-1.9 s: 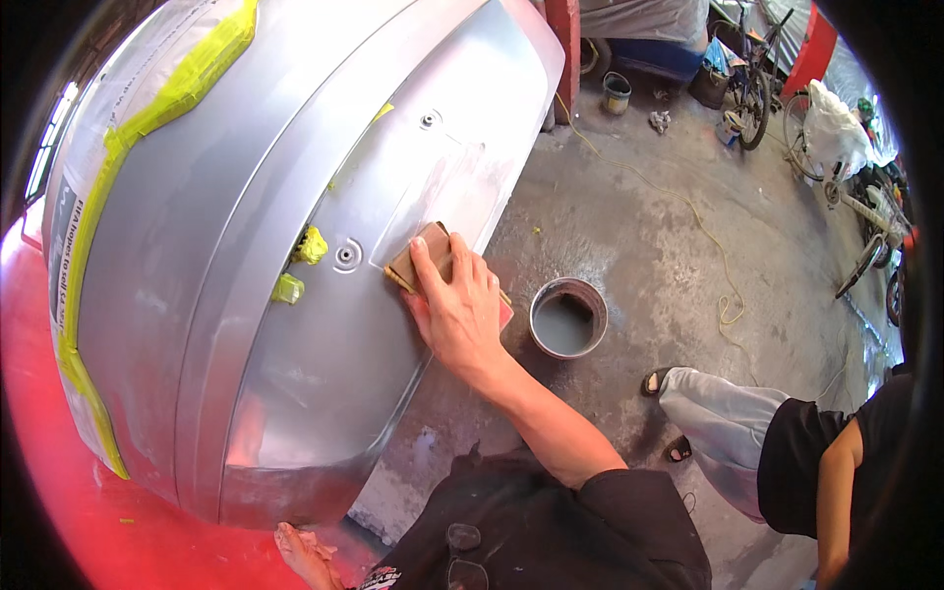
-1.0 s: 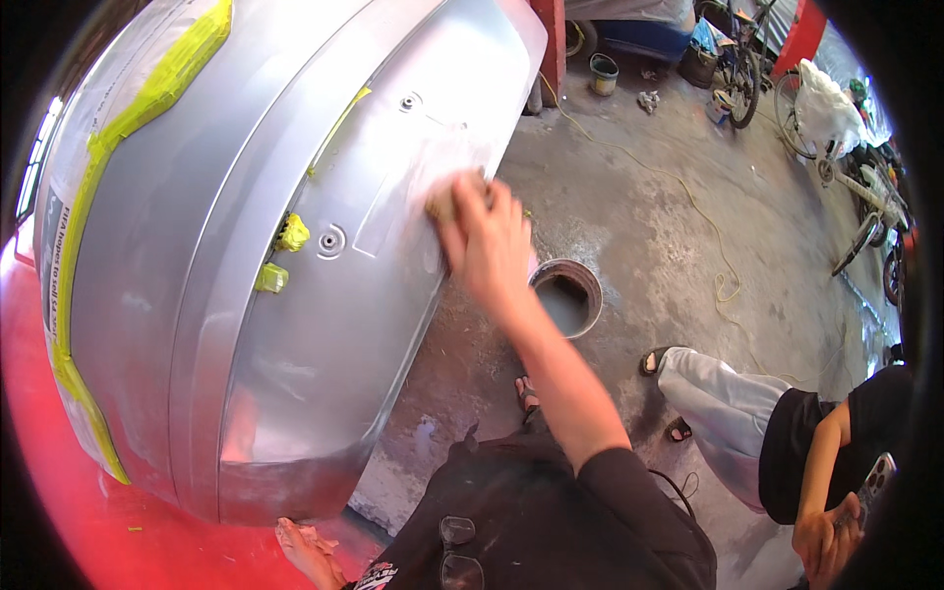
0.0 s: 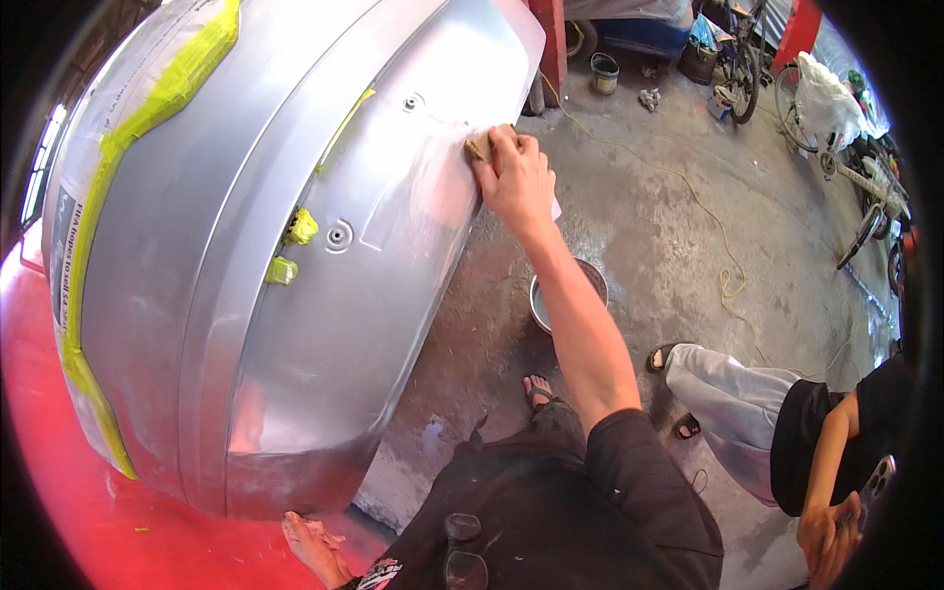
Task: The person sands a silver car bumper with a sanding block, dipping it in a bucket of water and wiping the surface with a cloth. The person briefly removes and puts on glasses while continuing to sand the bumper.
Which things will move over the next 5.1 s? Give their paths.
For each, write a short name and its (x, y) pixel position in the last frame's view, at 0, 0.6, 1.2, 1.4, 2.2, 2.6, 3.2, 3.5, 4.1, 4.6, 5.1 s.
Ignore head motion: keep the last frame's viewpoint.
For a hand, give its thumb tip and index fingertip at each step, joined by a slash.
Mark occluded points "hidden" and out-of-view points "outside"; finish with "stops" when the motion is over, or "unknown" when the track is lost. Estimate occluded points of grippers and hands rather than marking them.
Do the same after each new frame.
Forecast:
sanding block with brown sandpaper: (491, 153) (456, 226) (458, 248) (477, 163) (477, 147) (466, 151) (422, 225) (428, 236) (473, 160) (473, 167) (450, 222)
right hand: (479, 162)/(494, 133) (455, 237)/(456, 195) (457, 265)/(447, 220) (479, 194)/(478, 153) (477, 163)/(480, 126) (464, 179)/(464, 137) (423, 244)/(413, 195) (426, 253)/(429, 210) (466, 173)/(485, 145) (464, 181)/(477, 150) (445, 242)/(450, 194)

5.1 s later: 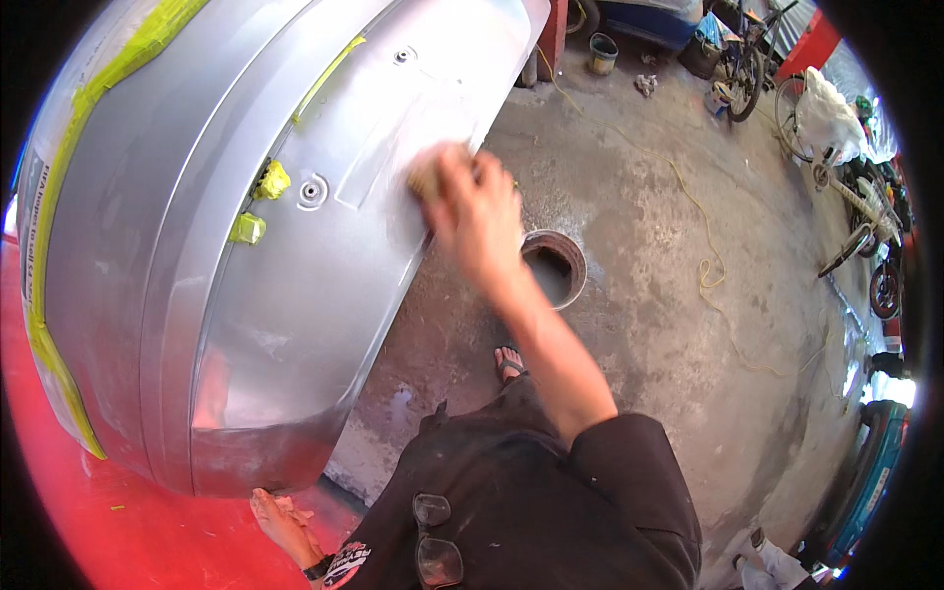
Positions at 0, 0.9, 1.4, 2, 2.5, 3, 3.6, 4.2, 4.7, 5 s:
sanding block with brown sandpaper: (441, 183) (410, 201) (527, 169) (540, 282) (447, 347) (487, 359) (515, 349) (466, 398) (501, 359) (491, 370)
pink cloth: (291, 512) (282, 524) (358, 283) (476, 134) (440, 314) (470, 332) (499, 328) (449, 380) (483, 341) (471, 347)
left hand: (256, 488)/(265, 489) (285, 509)/(285, 504) (371, 286)/(363, 256) (483, 149)/(473, 133) (466, 325)/(440, 302) (428, 247)/(420, 161) (490, 167)/(472, 96) unknown
right hand: (434, 203)/(444, 153) (397, 232)/(397, 179) (514, 171)/(537, 148) (532, 281)/(550, 262) (481, 305)/(436, 297) (517, 317)/(461, 307) (543, 314)/(492, 306) (489, 363)/(441, 360) (520, 322)/(472, 322) (510, 328)/(465, 330)

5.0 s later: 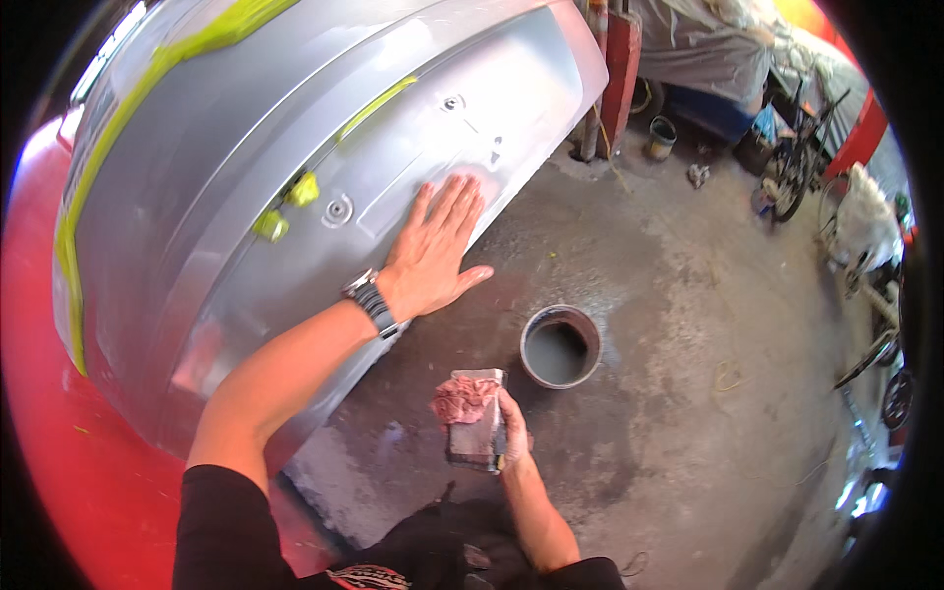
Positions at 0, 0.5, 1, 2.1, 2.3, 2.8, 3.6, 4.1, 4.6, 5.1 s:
sanding block with brown sandpaper: (476, 425) (466, 473) (426, 518) (400, 517) (407, 519) (533, 489) (566, 463) (525, 488) (524, 430) (555, 433)
pink cloth: (463, 398) (447, 458) (401, 502) (395, 513) (401, 516) (481, 462) (531, 378) (562, 368) (329, 278) (540, 101)
left hand: (488, 268)/(478, 196) (426, 495)/(404, 442) (396, 497)/(398, 487) (398, 512)/(401, 501) (403, 511)/(403, 501) (485, 456)/(485, 448) (545, 386)/(535, 373) (564, 372)/(565, 374) (366, 336)/(351, 290) (549, 136)/(558, 123)
right hand: (505, 389)/(462, 381) (460, 441)/(436, 445) (412, 495)/(415, 493) (385, 509)/(398, 500) (388, 510)/(403, 502) (526, 462)/(518, 473) (557, 450)/(552, 458) (526, 466)/(521, 473) (517, 407)/(517, 414) (548, 409)/(546, 413)

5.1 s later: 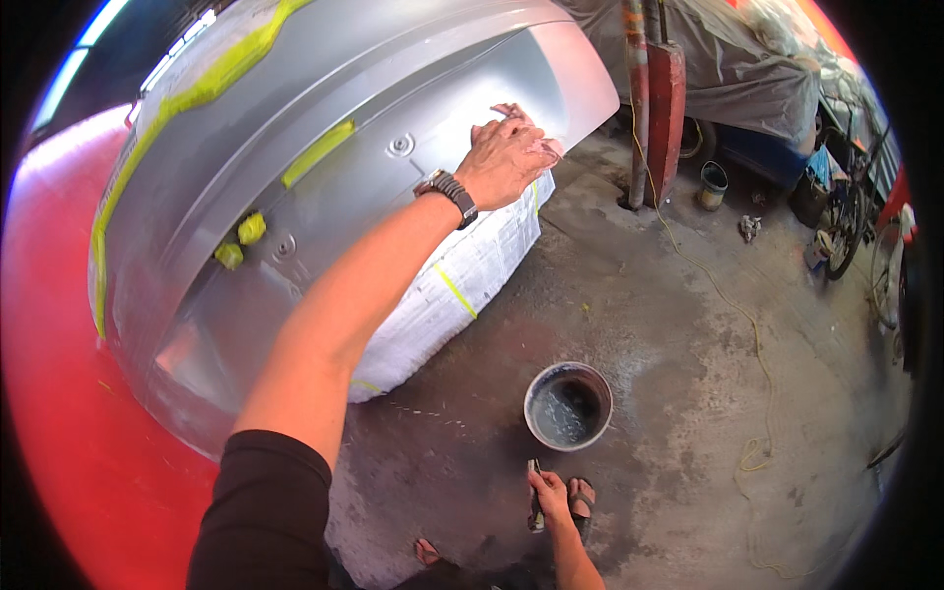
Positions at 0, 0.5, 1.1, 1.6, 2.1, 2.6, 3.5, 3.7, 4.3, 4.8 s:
sanding block with brown sandpaper: (534, 494) (535, 506) (551, 559) (534, 569) (572, 515) (649, 361) (453, 203) (439, 205) (381, 243) (414, 223)
pink cloth: (525, 134) (313, 342) (457, 496) (493, 528) (383, 454) (359, 276) (512, 279) (474, 254) stops
left hand: (535, 173)/(548, 159) (324, 382)/(325, 350) (465, 496)/(464, 488) (493, 521)/(495, 517) (399, 467)/(377, 436) (393, 286)/(377, 253) (499, 274)/(496, 266) (457, 260)/(455, 245) (447, 248)/(451, 239) (448, 251)/(451, 240)
right hand: (531, 468)/(531, 471) (520, 484)/(525, 491) (537, 533)/(545, 544) (522, 546)/(531, 551) (569, 487)/(570, 479) (641, 380)/(638, 332) (490, 215)/(440, 220) (471, 215)/(425, 221) (420, 240)/(374, 259) (451, 224)/(411, 239)

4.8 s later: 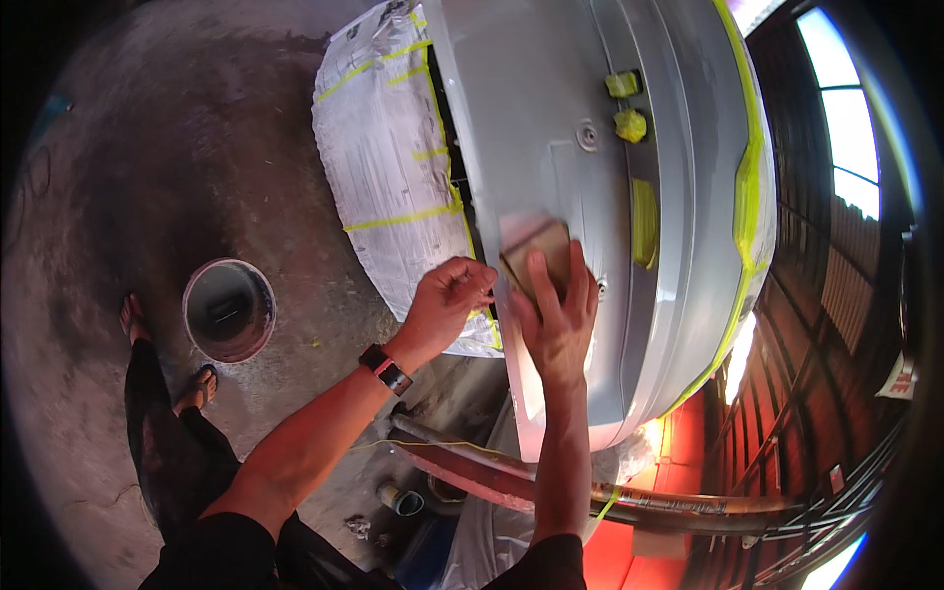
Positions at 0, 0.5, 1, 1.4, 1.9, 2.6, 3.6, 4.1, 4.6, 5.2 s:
sanding block with brown sandpaper: (540, 261) (546, 240) (538, 202) (531, 205) (531, 265) (542, 276) (532, 254) (539, 294) (534, 262) (443, 473)
pink cloth: (475, 291) (477, 294) (476, 291) (474, 293) (474, 295) (446, 181) (459, 216) (466, 237) (362, 237) (499, 67)
left hand: (487, 274)/(493, 279) (489, 280)/(494, 284) (487, 280)/(491, 286) (489, 277)/(491, 284) (487, 279)/(492, 286) (491, 168)/(472, 186) (468, 177)/(474, 200) (470, 193)/(479, 223) (369, 225)/(376, 214) (512, 104)/(531, 75)
right hand: (515, 291)/(530, 253) (523, 262)/(539, 222) (516, 247)/(531, 199) (506, 245)/(523, 197) (502, 279)/(519, 236) (513, 305)/(532, 265) (503, 281)/(519, 238) (511, 318)/(530, 279) (507, 293)/(525, 251) (420, 489)/(439, 465)

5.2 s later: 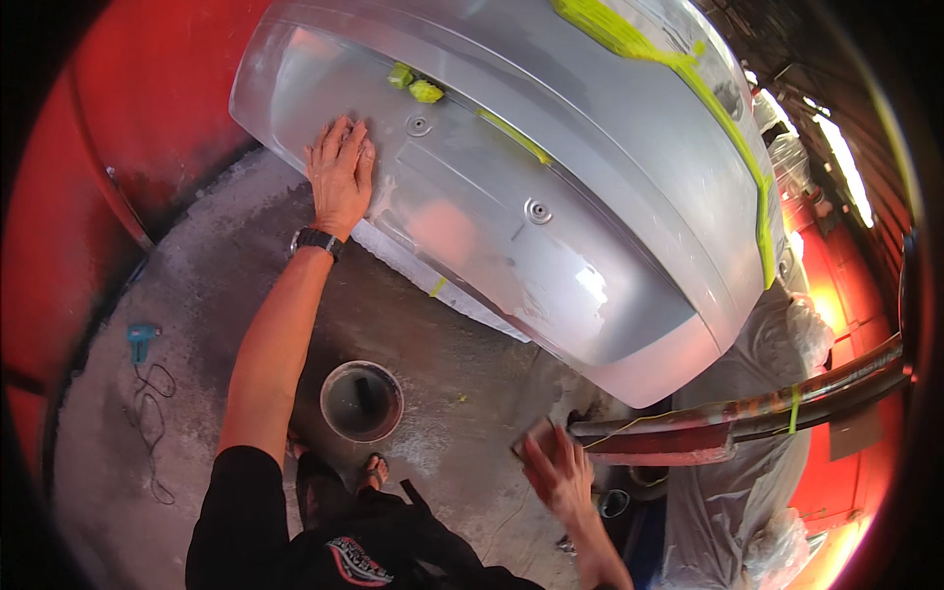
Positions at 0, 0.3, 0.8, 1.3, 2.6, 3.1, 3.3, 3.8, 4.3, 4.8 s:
sanding block with brown sandpaper: (540, 447) (513, 501) (480, 489) (374, 403) (286, 87) (312, 75) (308, 69) (299, 64) (290, 62) (294, 71)
pink cloth: (341, 145) (505, 267) (366, 192) hidden (260, 7) (344, 17) (346, 20) (346, 18) stops
left hand: (370, 153)/(363, 127) (514, 295)/(536, 272) (374, 205)/(389, 179) (179, 417)/(179, 415) (265, 19)/(271, 6) (340, 26)/(343, 13) stops
right hand: (529, 471)/(527, 440) (495, 515)/(511, 491) (464, 499)/(480, 481) (392, 383)/(385, 369) (263, 98)/(296, 77) (298, 78)/(327, 68) (293, 74)/(323, 63) (281, 70)/(313, 58) (271, 68)/(301, 56) (273, 78)/(307, 64)

